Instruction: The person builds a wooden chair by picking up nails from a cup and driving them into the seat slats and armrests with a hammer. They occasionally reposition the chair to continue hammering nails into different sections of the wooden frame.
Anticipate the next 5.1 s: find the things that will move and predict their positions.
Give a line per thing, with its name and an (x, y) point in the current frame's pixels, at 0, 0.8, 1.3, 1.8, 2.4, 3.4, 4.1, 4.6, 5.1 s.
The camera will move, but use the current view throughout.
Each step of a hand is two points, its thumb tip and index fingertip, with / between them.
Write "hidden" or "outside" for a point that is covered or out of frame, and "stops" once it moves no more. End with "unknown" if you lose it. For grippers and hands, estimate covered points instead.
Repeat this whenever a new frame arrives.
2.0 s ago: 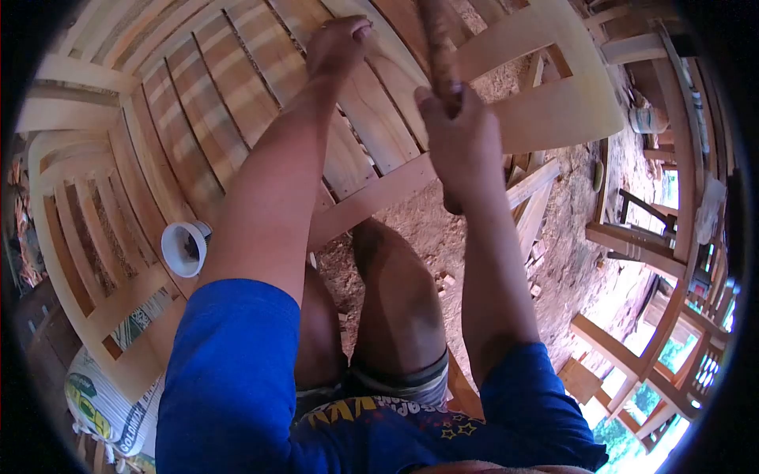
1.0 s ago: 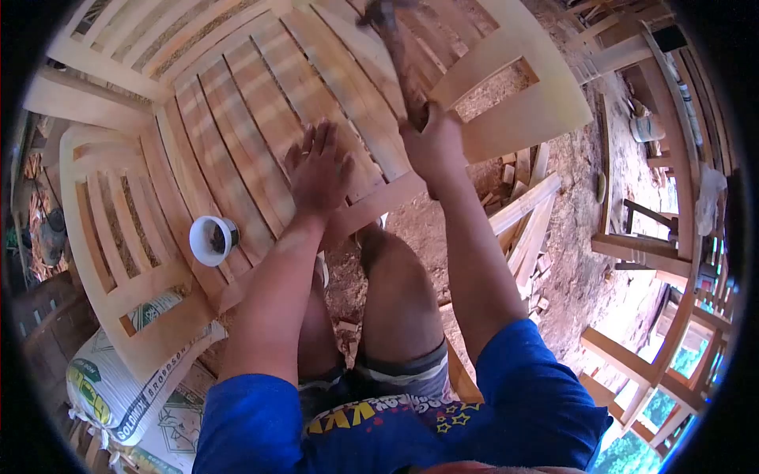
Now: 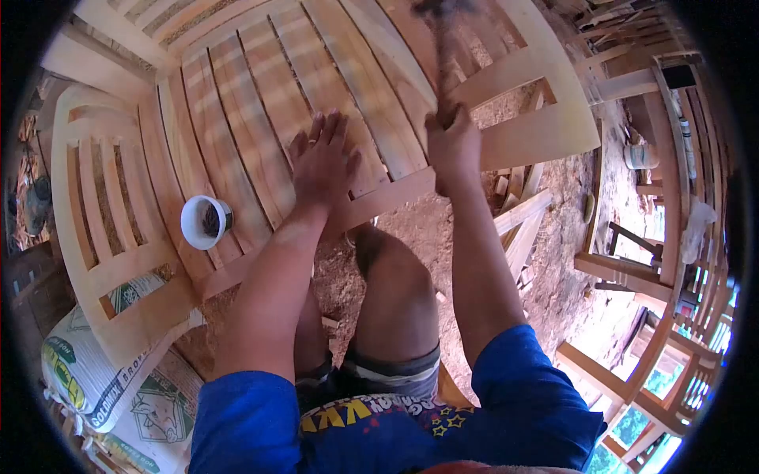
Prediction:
claw hammer with wooden handle: (446, 65) (420, 85) (430, 144) (400, 212) (399, 215) (426, 172) (416, 112) (511, 74) (552, 74)
left hand: (354, 149)/(342, 117) (354, 150)/(343, 117) (246, 187)/(244, 176) (202, 218)/(200, 208) (184, 214)/(182, 216) (351, 68)/(349, 62) (355, 61)/(353, 53) (348, 101)/(328, 73) (337, 136)/(310, 107)
right hand: (435, 114)/(451, 113) (428, 127)/(441, 120) (419, 187)/(436, 180) (371, 262)/(374, 266) (364, 286)/(376, 274) (398, 245)/(405, 242) (396, 154)/(408, 164) (415, 118)/(424, 125) (426, 95)/(437, 101)

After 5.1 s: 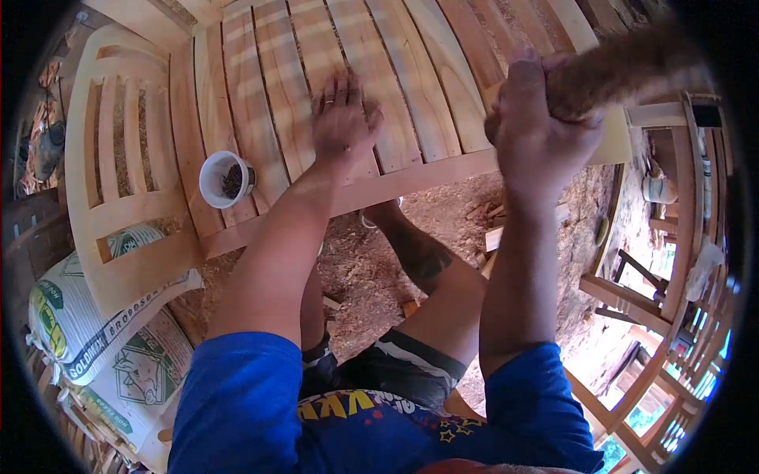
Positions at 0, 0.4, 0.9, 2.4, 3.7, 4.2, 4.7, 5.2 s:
claw hammer with wooden handle: (611, 73) (469, 51) (462, 56) (429, 138) (426, 105) (417, 71) (407, 81) (394, 84)
left hand: (377, 107)/(354, 75) (375, 108)/(354, 74) (374, 108)/(355, 76) (226, 170)/(217, 172) (359, 48)/(360, 42) (363, 53)/(358, 42) (376, 108)/(332, 71) (373, 104)/(328, 66)
right hand: (492, 69)/(501, 78) (440, 102)/(451, 112) (429, 120)/(440, 117) (415, 198)/(423, 189) (404, 158)/(418, 168) (400, 118)/(420, 137) (400, 139)/(417, 142) (406, 130)/(417, 134)

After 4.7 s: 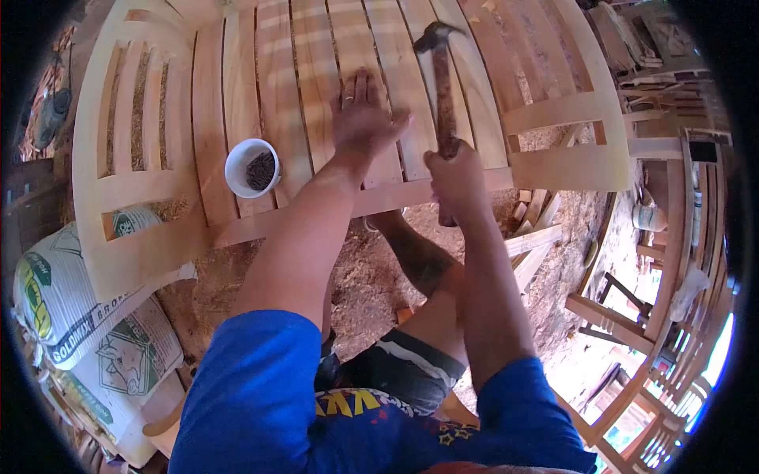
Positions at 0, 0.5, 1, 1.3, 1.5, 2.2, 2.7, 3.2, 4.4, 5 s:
claw hammer with wooden handle: (445, 97) (430, 98) (440, 97) (546, 89) (433, 99) (469, 73) (473, 75) (452, 150) (492, 280) (496, 272)
left hand: (408, 118)/(370, 75) (406, 114)/(366, 70) (405, 117)/(366, 73) (406, 115)/(368, 71) (407, 115)/(370, 70) (405, 116)/(370, 72) (405, 115)/(372, 73) (408, 94)/(397, 59) (274, 192)/(287, 202) (240, 156)/(237, 155)
right hand: (433, 150)/(446, 155) (436, 142)/(445, 148) (438, 146)/(444, 150) (465, 126)/(469, 135) (437, 147)/(447, 152) (444, 134)/(451, 139) (440, 134)/(448, 134) (429, 219)/(435, 214) (453, 315)/(447, 309) (459, 316)/(451, 307)

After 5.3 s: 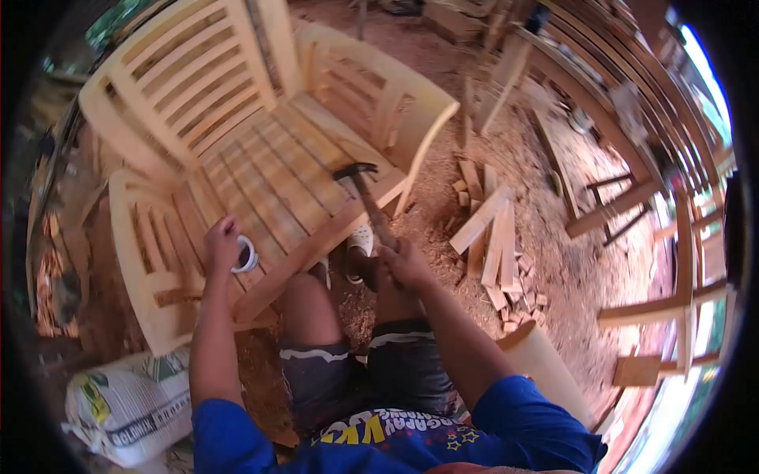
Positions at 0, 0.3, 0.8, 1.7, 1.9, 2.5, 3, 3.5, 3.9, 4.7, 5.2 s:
claw hammer with wooden handle: (371, 209) (352, 214) (352, 194) (282, 157) (308, 101) (331, 138) (307, 146) (298, 163) (292, 159) (336, 206) (329, 209)
left hand: (235, 226)/(235, 220) (274, 205)/(273, 204) (266, 170)/(264, 168) (269, 172)/(263, 168) (280, 192)/(262, 185) (283, 195)/(263, 190) (282, 195)/(263, 191) (284, 197)/(266, 191) (282, 197)/(265, 191) (286, 197)/(282, 194) (236, 263)/(232, 259)
right hand: (382, 248)/(388, 254) (354, 242)/(353, 248) (348, 242)/(356, 245) (291, 186)/(304, 189) (281, 163)/(287, 168) (299, 198)/(307, 205) (295, 197)/(301, 200) (305, 203)/(312, 204) (300, 205)/(308, 204) (346, 249)/(353, 248) (339, 258)/(348, 249)

